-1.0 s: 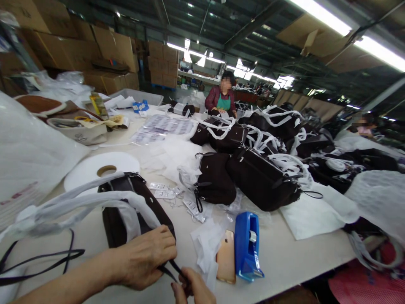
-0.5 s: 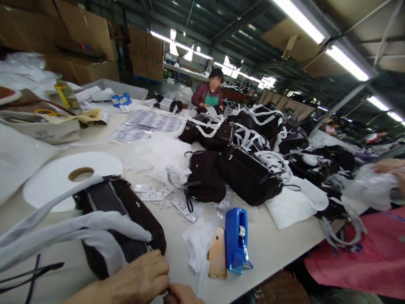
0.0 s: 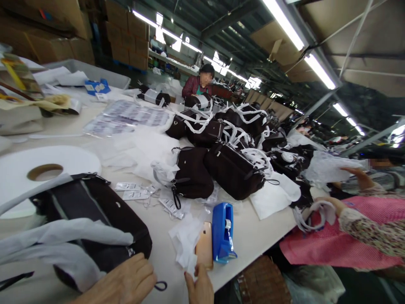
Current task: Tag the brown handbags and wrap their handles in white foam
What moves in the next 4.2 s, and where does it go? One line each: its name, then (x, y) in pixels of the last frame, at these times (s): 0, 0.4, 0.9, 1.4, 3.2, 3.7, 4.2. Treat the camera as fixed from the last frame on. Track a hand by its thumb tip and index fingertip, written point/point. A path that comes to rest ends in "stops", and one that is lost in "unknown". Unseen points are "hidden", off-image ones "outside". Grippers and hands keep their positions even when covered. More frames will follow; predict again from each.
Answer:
brown handbag with foam-wrapped handles: (92, 230) (94, 229) (93, 225) (93, 226) (89, 227) (85, 235) (82, 243)
small white foam sleeve: (190, 267) (189, 276) (178, 266) (170, 284) hidden hidden outside
left hand: (140, 282)/(152, 295) (140, 279)/(153, 291) (146, 275)/(150, 290) (145, 275)/(148, 291) (137, 276)/(151, 272) unknown
right hand: (186, 271)/(188, 272) (187, 267)/(187, 269) (180, 265)/(171, 268) (173, 271)/(168, 281) unknown

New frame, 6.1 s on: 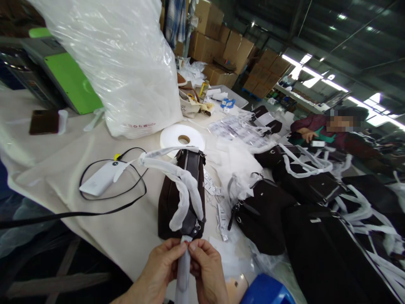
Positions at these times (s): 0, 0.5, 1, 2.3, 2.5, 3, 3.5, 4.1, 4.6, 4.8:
small white foam sleeve: (184, 269) (181, 268) (180, 260) (183, 264) (182, 265) (180, 266) (180, 267) (183, 261) (184, 256) (186, 254)
left hand: (190, 244)/(187, 248) (195, 243)/(191, 254) (189, 237)/(184, 260) (191, 239)/(193, 253) (189, 241)/(187, 248) (191, 242)/(187, 249) (191, 241)/(189, 247) (191, 240)/(189, 252) stops
right hand: (191, 244)/(193, 253) (195, 240)/(195, 248) (193, 235)/(193, 247) (193, 239)/(194, 251) (191, 240)/(193, 251) (194, 240)/(193, 253) (194, 240)/(193, 249) (196, 237)/(195, 249) (193, 236)/(194, 247) (193, 235)/(193, 248)

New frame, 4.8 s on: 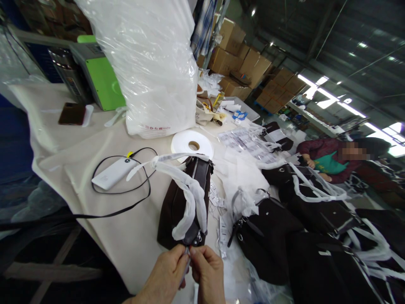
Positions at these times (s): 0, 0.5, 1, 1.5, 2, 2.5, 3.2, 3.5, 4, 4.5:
small white foam sleeve: (185, 266) (187, 256) (185, 271) (181, 282) (184, 282) (174, 282) (181, 283) (183, 285) (174, 282) (167, 291)
right hand: (195, 247)/(193, 261) (193, 251)/(189, 261) (192, 254)/(189, 261) (190, 251)/(190, 262) (190, 253)/(190, 262) (194, 256)/(192, 264) (194, 257)/(195, 261) (193, 254)/(195, 259) (200, 252)/(201, 257) (192, 254)/(190, 263)

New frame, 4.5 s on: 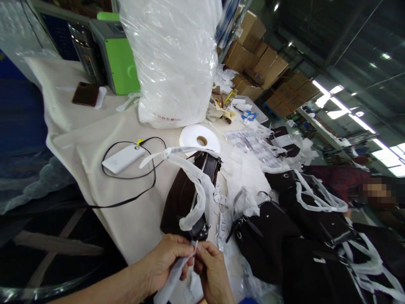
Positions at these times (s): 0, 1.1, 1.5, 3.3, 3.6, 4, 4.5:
brown handbag with foam-wrapped handles: (190, 195) (192, 195) (198, 200) (191, 196) (187, 199) (185, 200) (185, 202)
small white foam sleeve: (173, 275) (191, 247) (177, 282) (180, 266) (181, 268) (186, 266) (191, 265)
right hand: (197, 244)/(195, 253) (195, 242)/(197, 247) (236, 280)/(230, 276) unknown

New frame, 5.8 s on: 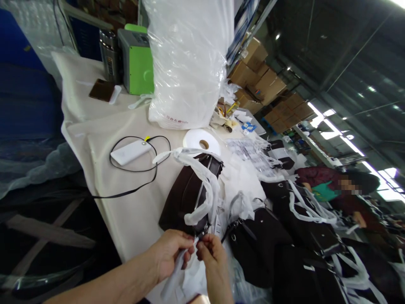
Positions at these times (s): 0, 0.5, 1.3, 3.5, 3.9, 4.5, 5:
brown handbag with foam-wrapped handles: (190, 196) (192, 195) (192, 195) (212, 200) (197, 194) (181, 189) (209, 208)
small white foam sleeve: (175, 272) (175, 268) (178, 269) (122, 194) stops
left hand: (197, 245)/(192, 242) (191, 242)/(190, 243) (192, 243)/(191, 242) (234, 139)/(232, 140) unknown
right hand: (200, 243)/(201, 243) (190, 237)/(197, 240) (196, 242)/(194, 248) unknown

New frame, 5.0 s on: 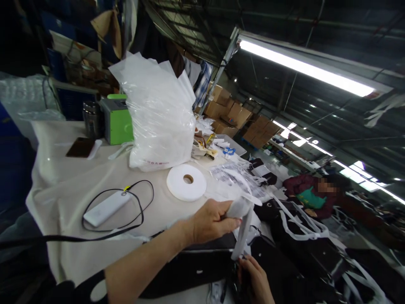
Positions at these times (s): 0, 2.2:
brown handbag with foam-wrapped handles: (190, 263) (187, 228)
left hand: (239, 218)/(231, 221) (220, 278)/(210, 281)
right hand: (239, 256)/(241, 263) outside

